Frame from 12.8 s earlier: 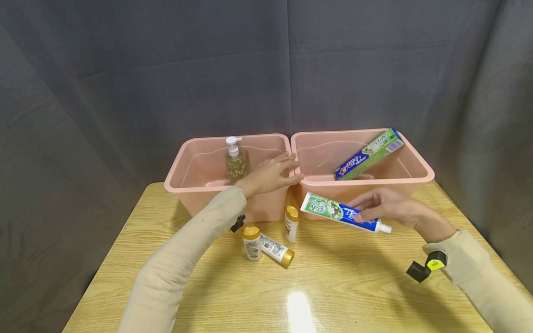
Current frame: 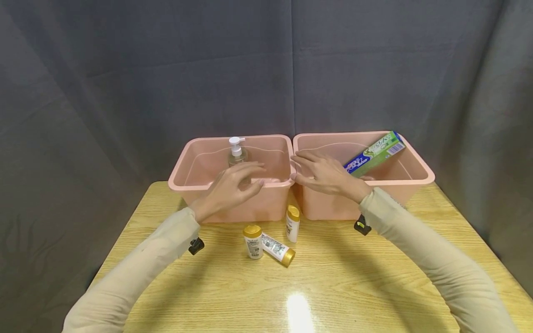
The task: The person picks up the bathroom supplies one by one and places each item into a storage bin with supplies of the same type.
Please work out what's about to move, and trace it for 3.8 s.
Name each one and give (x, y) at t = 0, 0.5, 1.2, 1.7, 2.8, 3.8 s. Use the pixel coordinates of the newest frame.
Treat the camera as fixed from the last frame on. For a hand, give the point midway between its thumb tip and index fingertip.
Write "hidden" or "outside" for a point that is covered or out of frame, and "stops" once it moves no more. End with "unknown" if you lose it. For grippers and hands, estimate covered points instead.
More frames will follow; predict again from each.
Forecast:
left hand: (266, 175) (261, 180) (253, 186) (250, 190) (253, 205) (250, 213)

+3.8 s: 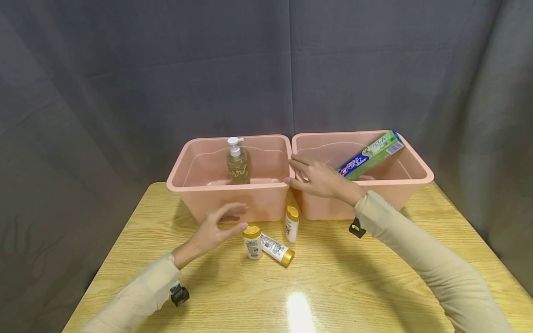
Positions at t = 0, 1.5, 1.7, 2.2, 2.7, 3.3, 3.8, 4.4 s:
small white bottle with gold cap: (252, 242) (253, 243) (253, 243) (252, 243) (251, 236) (252, 219) (253, 206) (249, 185)
left hand: (248, 213) (257, 230) (256, 230) (255, 228) (254, 220) (254, 205) (255, 191) (249, 169)

